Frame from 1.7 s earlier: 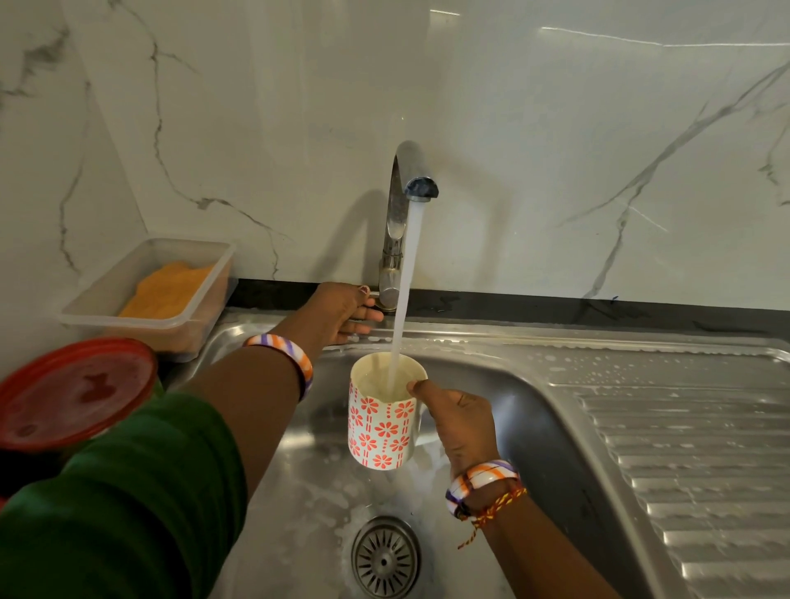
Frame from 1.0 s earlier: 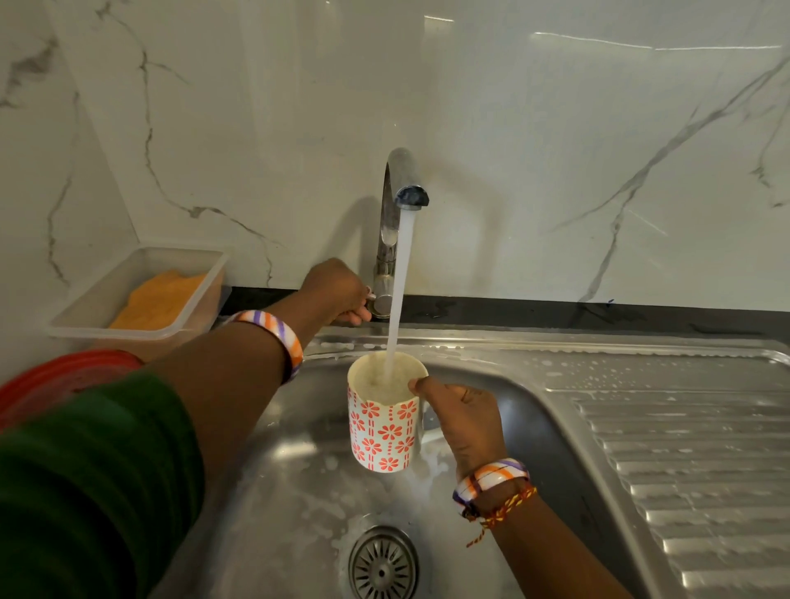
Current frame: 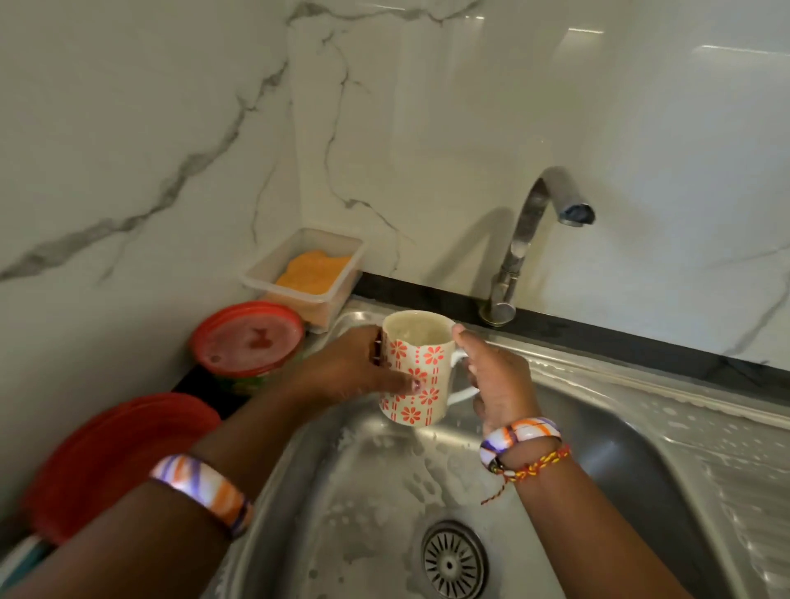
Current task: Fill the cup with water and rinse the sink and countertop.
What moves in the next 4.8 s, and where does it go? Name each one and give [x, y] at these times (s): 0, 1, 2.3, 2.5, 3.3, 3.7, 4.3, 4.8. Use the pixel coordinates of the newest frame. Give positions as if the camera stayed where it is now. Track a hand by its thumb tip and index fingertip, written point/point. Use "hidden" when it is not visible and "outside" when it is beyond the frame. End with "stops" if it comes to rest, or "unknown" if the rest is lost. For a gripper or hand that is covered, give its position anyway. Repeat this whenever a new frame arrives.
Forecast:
white mug with red flower pattern: [416, 369] [355, 360] [364, 347] [365, 345] [457, 361] [567, 393] [776, 410] outside
left hand: [414, 384]/[410, 345] [386, 362]/[359, 329] unknown
right hand: [450, 327]/[450, 350] [440, 336]/[420, 339] unknown

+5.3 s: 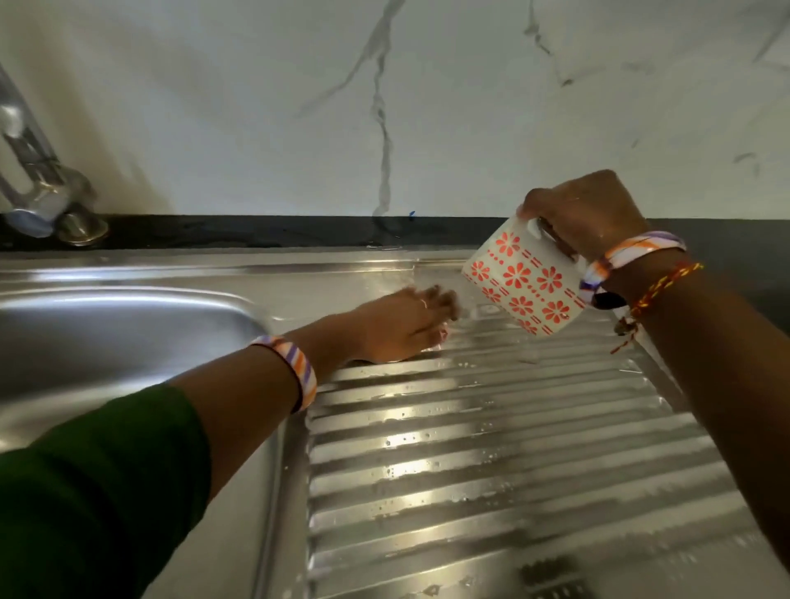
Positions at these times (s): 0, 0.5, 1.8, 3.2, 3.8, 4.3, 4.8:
white mug with red flower pattern: [527, 277] [587, 263] [514, 361] outside outside outside outside
left hand: [447, 331]/[454, 305] [512, 316]/[515, 288] [381, 442]/[383, 410] unknown
right hand: [520, 194]/[532, 223] [604, 187]/[617, 208] [431, 301]/[449, 298] outside outside outside outside

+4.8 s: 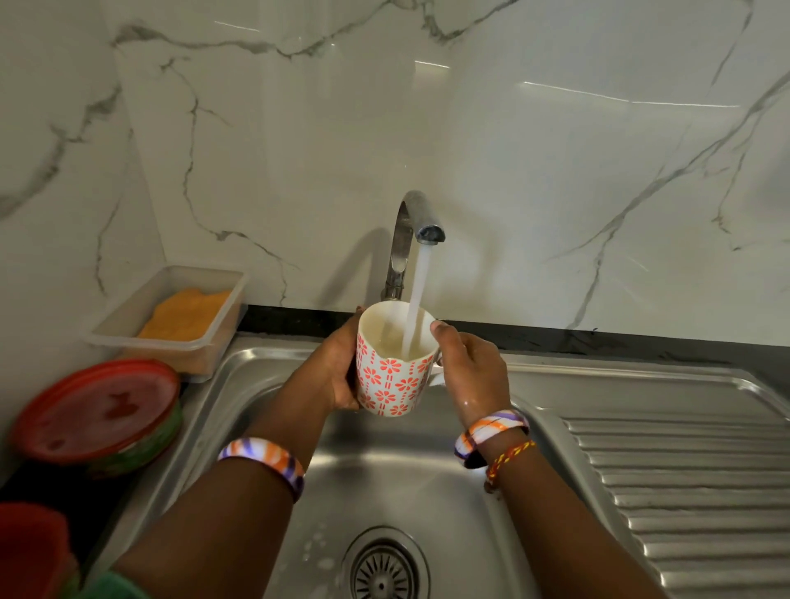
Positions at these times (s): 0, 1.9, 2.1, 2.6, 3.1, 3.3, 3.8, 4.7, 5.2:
white mug with red flower pattern: [395, 359] [422, 377] [420, 374] [425, 372] [559, 406] [676, 428] outside outside outside
left hand: [373, 309]/[400, 351] [391, 314]/[378, 315] [388, 316]/[374, 320] [382, 299]/[381, 308] [421, 393]/[409, 394] [513, 423]/[500, 428] [722, 492]/[677, 453] [717, 462]/[663, 427] [763, 424]/[706, 396]
right hand: [440, 316]/[430, 352] [452, 328]/[461, 353] [456, 326]/[462, 355] [460, 323]/[465, 354] [605, 351]/[635, 386] [729, 370]/[775, 405] outside outside outside

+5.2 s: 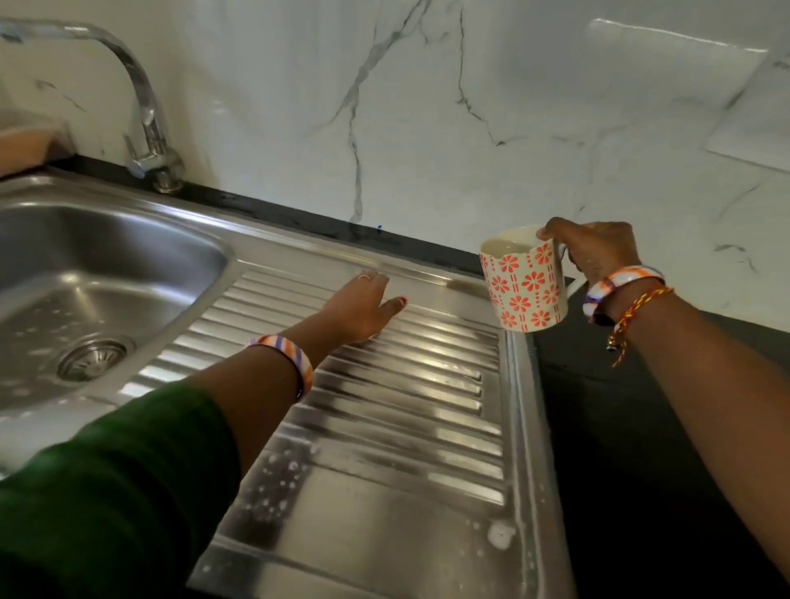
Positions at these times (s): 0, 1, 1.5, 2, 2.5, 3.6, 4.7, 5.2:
white mug with red flower pattern: [525, 279] [555, 294] [557, 321] [573, 343] [544, 369] [601, 519] [562, 517] [358, 461]
left hand: [403, 300]/[386, 276] [471, 293]/[463, 276] [504, 389]/[488, 344] [403, 357]/[366, 323] [373, 370]/[355, 331] [439, 525]/[406, 447] [220, 454]/[160, 418] [304, 443]/[302, 379]
right hand: [542, 224]/[558, 247] [540, 245]/[557, 263] [545, 271]/[577, 290] [552, 284]/[590, 308] [504, 323]/[544, 339] [603, 461]/[686, 482] [552, 469]/[618, 483] [294, 413]/[341, 399]

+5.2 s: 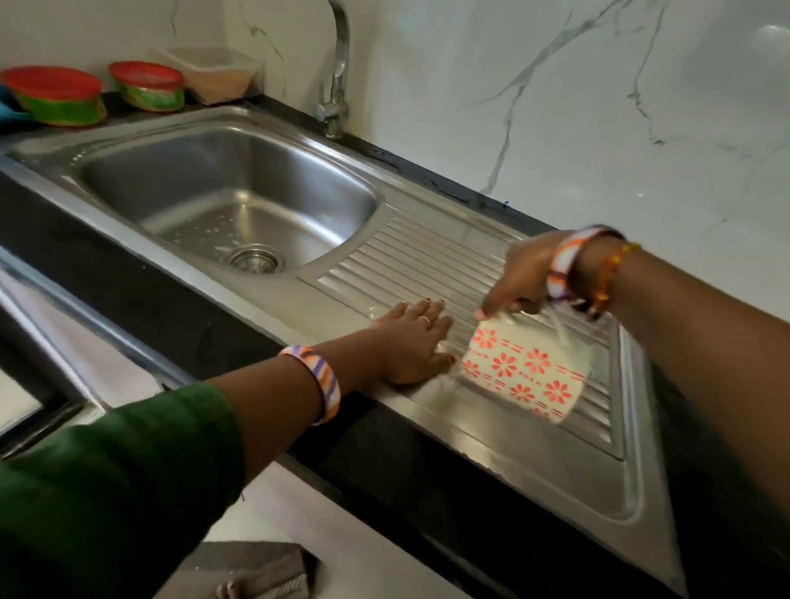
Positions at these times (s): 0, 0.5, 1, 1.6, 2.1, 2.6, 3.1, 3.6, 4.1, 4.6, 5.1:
white mug with red flower pattern: [525, 366] [430, 242] [335, 160] [276, 125] [268, 88] [267, 114] [273, 116] [276, 122] stops
chrome faucet lever: [322, 94] [322, 94] [322, 94] [319, 94] [306, 93] [293, 92] stops
left hand: [452, 355]/[449, 309] [311, 246]/[292, 247] [255, 177]/[253, 185] [315, 90]/[307, 111] [315, 110]/[311, 122] [268, 77]/[289, 130] [273, 82]/[283, 113] [280, 86]/[288, 126] [276, 82]/[289, 125] [278, 80]/[290, 120] [280, 83]/[294, 122]
right hand: [476, 321]/[520, 317] [396, 205]/[423, 199] [359, 95]/[374, 124] [298, 90]/[300, 107] [301, 55]/[291, 70] [292, 78]/[287, 90] [302, 89]/[302, 122] [298, 89]/[297, 112] stops

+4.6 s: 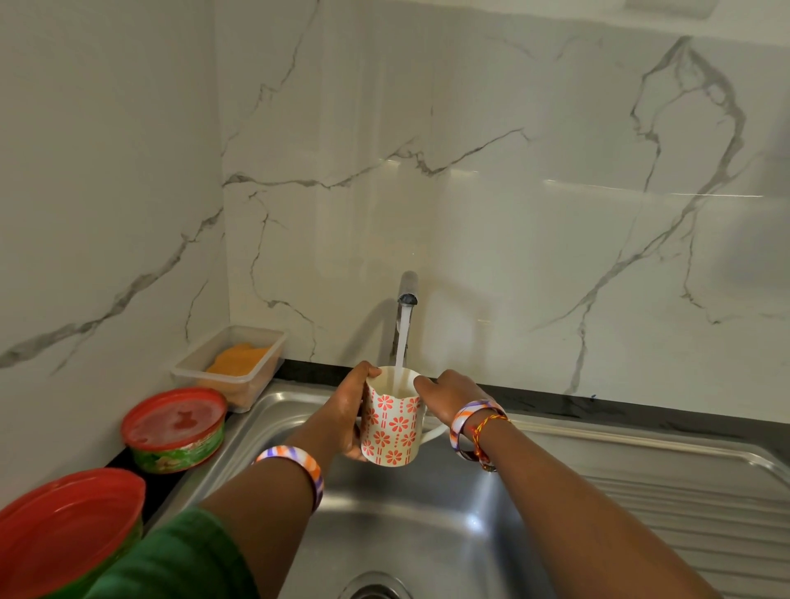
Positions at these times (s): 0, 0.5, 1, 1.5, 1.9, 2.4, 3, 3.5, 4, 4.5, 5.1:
white mug with red flower pattern: [394, 417] [393, 419] [392, 419] [401, 425] [412, 456] [419, 445] [664, 465] outside outside outside outside
chrome faucet lever: [377, 370] [377, 370] [377, 370] [377, 370] [392, 351] [399, 360] stops
left hand: [380, 373]/[388, 405] [380, 374]/[390, 404] [378, 374]/[394, 403] [373, 367]/[385, 403] [405, 349]/[405, 353] [388, 399]/[421, 458] [636, 401]/[641, 462] outside outside/[786, 596] outside/[780, 518] [628, 482]/[589, 452]
right hand: [417, 372]/[426, 403] [416, 373]/[424, 403] [408, 386]/[413, 404] [430, 385]/[427, 401] [438, 405]/[437, 428] [448, 403]/[451, 423] [702, 416]/[720, 452] outside outside outside outside

